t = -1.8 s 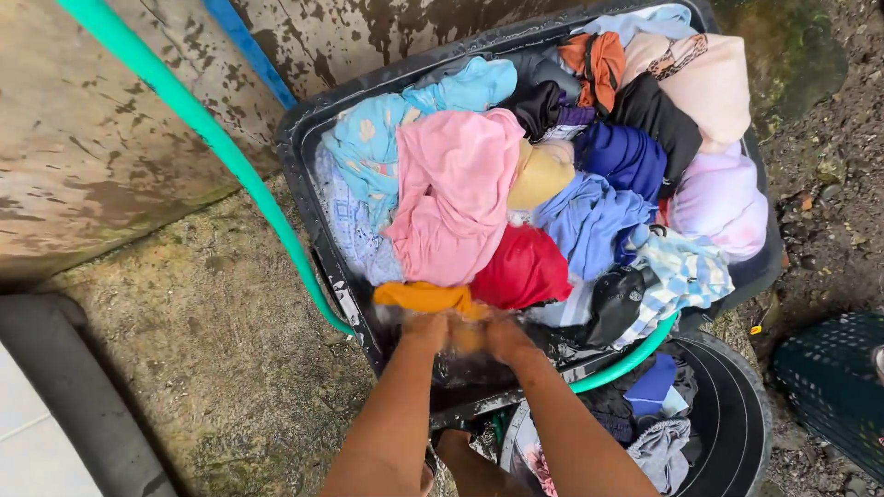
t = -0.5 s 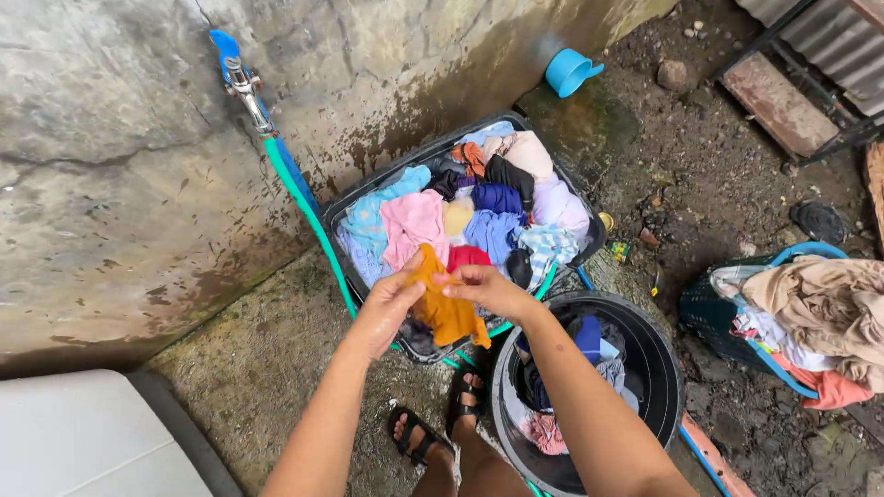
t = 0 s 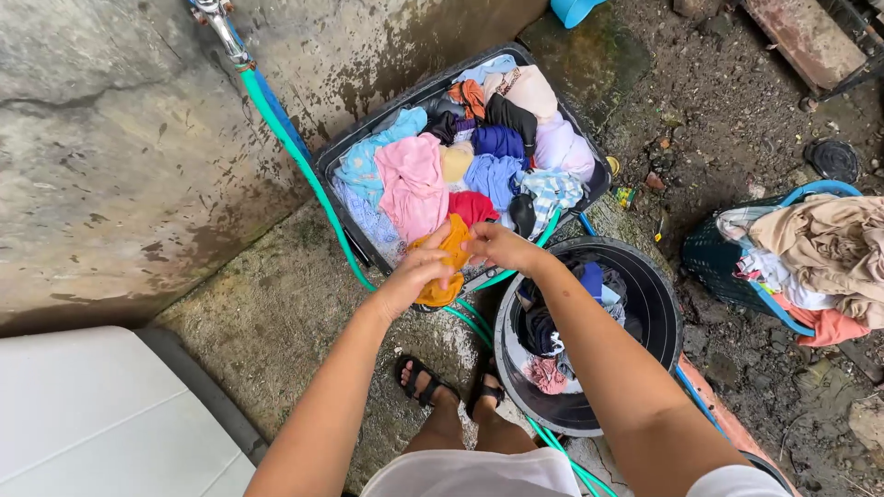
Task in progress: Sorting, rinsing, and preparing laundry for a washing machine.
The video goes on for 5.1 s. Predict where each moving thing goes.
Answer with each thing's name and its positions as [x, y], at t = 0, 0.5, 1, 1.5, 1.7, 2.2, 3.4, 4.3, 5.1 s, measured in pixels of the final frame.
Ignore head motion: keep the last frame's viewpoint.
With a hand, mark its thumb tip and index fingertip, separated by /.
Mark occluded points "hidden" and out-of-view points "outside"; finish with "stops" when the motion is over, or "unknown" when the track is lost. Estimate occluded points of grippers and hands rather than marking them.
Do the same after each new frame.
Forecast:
mustard orange garment: [442, 262] [464, 244] [474, 255] [466, 259] [471, 262] [503, 228] [431, 236] [438, 239] [438, 239]
red shorts with lilac lining: [564, 149] [564, 149] [564, 149] [564, 149] [564, 149] [564, 149] [564, 149] [564, 149] [546, 188]
blue and white striped cloth: [550, 192] [550, 192] [550, 192] [550, 192] [550, 192] [550, 192] [550, 192] [550, 192] [467, 224]
left hand: [446, 270]/[454, 254] [476, 279]/[462, 276] [480, 280]/[464, 274] [455, 265]/[460, 240] [457, 258]/[429, 203] [381, 235]/[390, 228] [363, 198]/[352, 204] [529, 215]/[517, 184] [487, 282]/[498, 247]
right hand: [460, 248]/[466, 251] [494, 245]/[501, 249] [492, 246]/[500, 251] [490, 238]/[493, 244] [501, 216]/[491, 220] [636, 179]/[640, 139] [528, 205]/[520, 205] [484, 233]/[490, 216] [507, 230]/[518, 215]

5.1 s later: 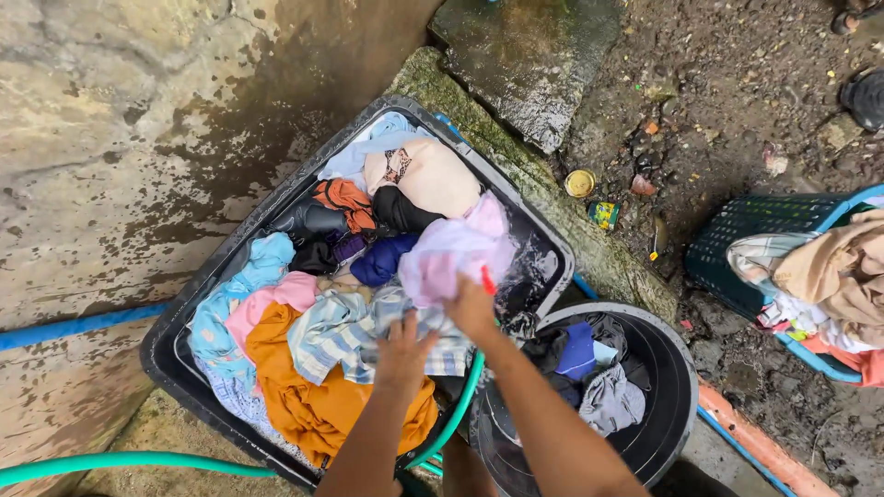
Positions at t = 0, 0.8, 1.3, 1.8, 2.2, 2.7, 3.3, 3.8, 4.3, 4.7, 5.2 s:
red shorts with lilac lining: [459, 257] [344, 333] [389, 285] [388, 272] [264, 340] [397, 256] [324, 334] [195, 412] outside outside [222, 447]
blue and white striped cloth: [362, 335] [243, 316] stops
left hand: [429, 377]/[434, 326] [314, 317]/[299, 302] [398, 313]/[359, 279] [400, 291]/[387, 282] [394, 327]/[360, 334] [424, 312]/[419, 266] [406, 298]/[401, 283] [282, 285]/[318, 264] [201, 454]/[210, 416] [171, 441]/[115, 414] [246, 326]/[247, 322]
right hand: [442, 300]/[453, 276] [408, 325]/[381, 293] [409, 297]/[445, 268] [421, 287]/[422, 274] [455, 304]/[445, 267] [455, 283]/[465, 264] [340, 344]/[332, 350] [415, 257]/[404, 231] [430, 304]/[406, 307] [377, 331]/[357, 329] [300, 342]/[298, 346]

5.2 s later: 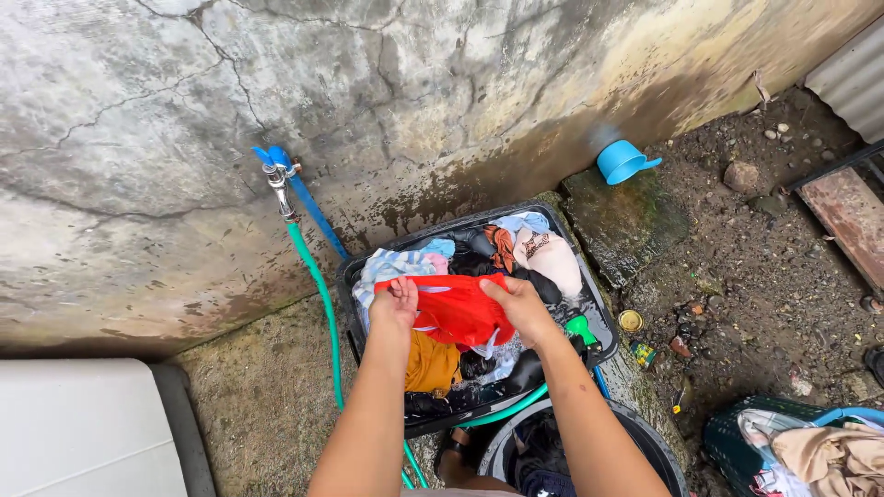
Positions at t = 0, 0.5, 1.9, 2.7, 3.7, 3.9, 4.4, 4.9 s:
red shorts with lilac lining: [450, 308] [449, 303] [474, 293] [460, 304] [446, 285] [447, 300] [499, 317] [505, 279]
left hand: [389, 286]/[394, 283] [429, 272]/[420, 274] [470, 293]/[474, 284] [440, 282]/[423, 282] [418, 200]/[439, 206] [393, 219]/[372, 237] [448, 251]/[446, 258] [498, 284]/[487, 256]
right hand: [486, 284]/[476, 290] [467, 285]/[472, 296] [500, 259]/[482, 261] [507, 262]/[492, 266] [514, 277]/[496, 269] [541, 248]/[510, 240] [519, 276]/[505, 267] [523, 242]/[505, 233]

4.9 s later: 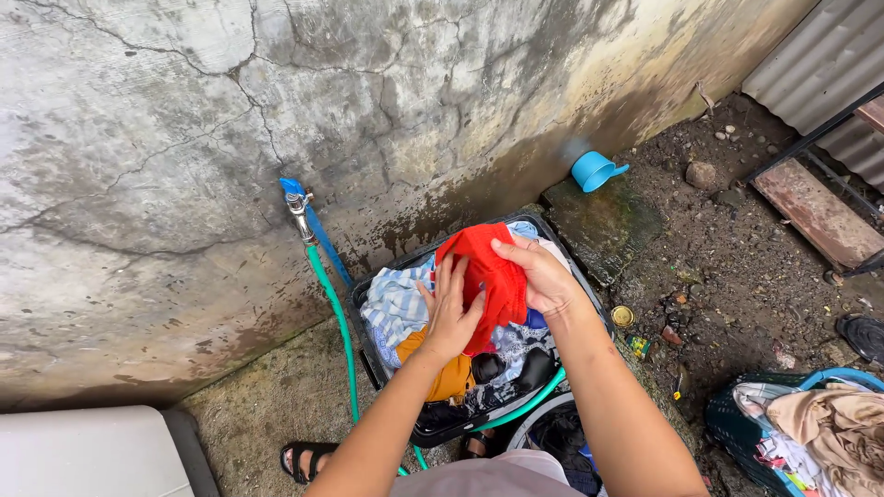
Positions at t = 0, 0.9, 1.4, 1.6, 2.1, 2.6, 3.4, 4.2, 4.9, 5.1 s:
red shorts with lilac lining: [485, 280] [485, 297] [481, 299] [481, 297] [461, 307] [454, 311] [470, 286] [476, 267] [474, 294] [473, 288]
left hand: [479, 286]/[466, 261] [468, 294]/[467, 283] [457, 289]/[465, 287] [459, 301]/[463, 289] [423, 272]/[431, 275] [437, 302]/[433, 291] [381, 278]/[381, 266] [464, 208]/[498, 202] [414, 267]/[429, 263] [413, 238]/[431, 235]
right hand: [498, 243]/[481, 237] [487, 265]/[479, 256] [490, 274]/[486, 253] [484, 278]/[480, 257] [468, 292]/[467, 273] [454, 303]/[448, 285] [511, 245]/[501, 239] [508, 272]/[491, 266] [519, 250]/[495, 253] [528, 260]/[513, 271]

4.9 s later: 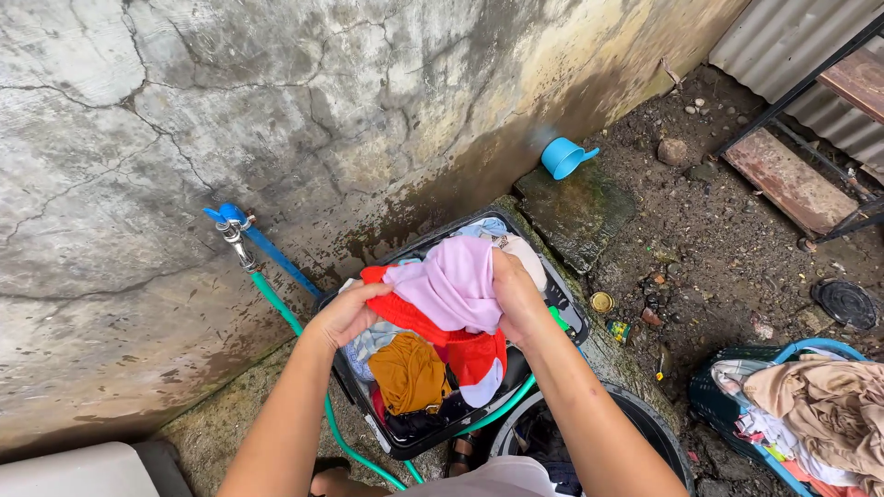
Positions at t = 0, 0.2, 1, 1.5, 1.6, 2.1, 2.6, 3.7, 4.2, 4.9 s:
red shorts with lilac lining: [445, 301] [442, 296] [487, 287] [475, 318] [477, 316] [468, 312] [451, 312] [474, 303] [469, 314] [456, 319]
left hand: [383, 278]/[400, 272] [376, 250]/[397, 245] [470, 299]/[470, 299] [456, 286]/[440, 276] [444, 282]/[430, 275] [436, 281]/[443, 284] [413, 298]/[423, 301] [403, 302]/[392, 292] [449, 318]/[455, 306] [415, 325]/[412, 302]
right hand: [485, 253]/[461, 257] [496, 262]/[482, 274] [522, 255]/[488, 250] [484, 276]/[476, 264] [477, 282]/[472, 272] [460, 289]/[462, 290] [448, 302]/[447, 289] [500, 269]/[499, 267] [466, 283]/[461, 281] [476, 277]/[485, 295]

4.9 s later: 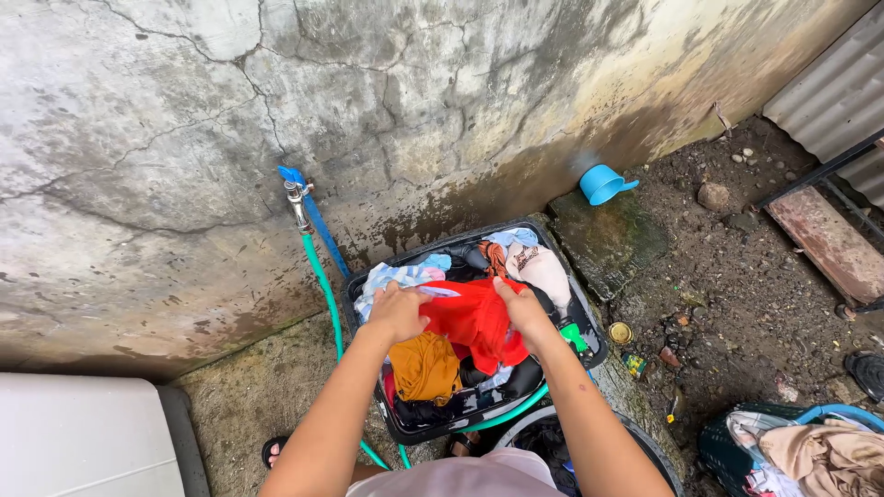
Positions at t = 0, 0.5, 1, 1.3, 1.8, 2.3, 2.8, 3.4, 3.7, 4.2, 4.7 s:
red shorts with lilac lining: [471, 320] [478, 302] [502, 297] [466, 301] [472, 283] [485, 243] [464, 260] [422, 288] [433, 297] [450, 299] [459, 275]
left hand: [431, 320]/[431, 297] [457, 272]/[473, 270] [485, 252]/[519, 248] [422, 226]/[441, 238] [455, 323]/[433, 315] [414, 234]/[436, 228] [460, 228]/[477, 214] [359, 236]/[381, 222] [406, 268]/[420, 251] [412, 272]/[436, 251] [403, 247]/[411, 233]
right hand: [497, 282]/[502, 301] [501, 298]/[492, 290] [479, 307]/[468, 299] [501, 280]/[472, 282] [529, 204]/[520, 206] [570, 163]/[550, 166] [462, 295]/[455, 282] [520, 302]/[512, 323] [438, 327]/[434, 311] [454, 311]/[450, 304] [543, 280]/[521, 273]

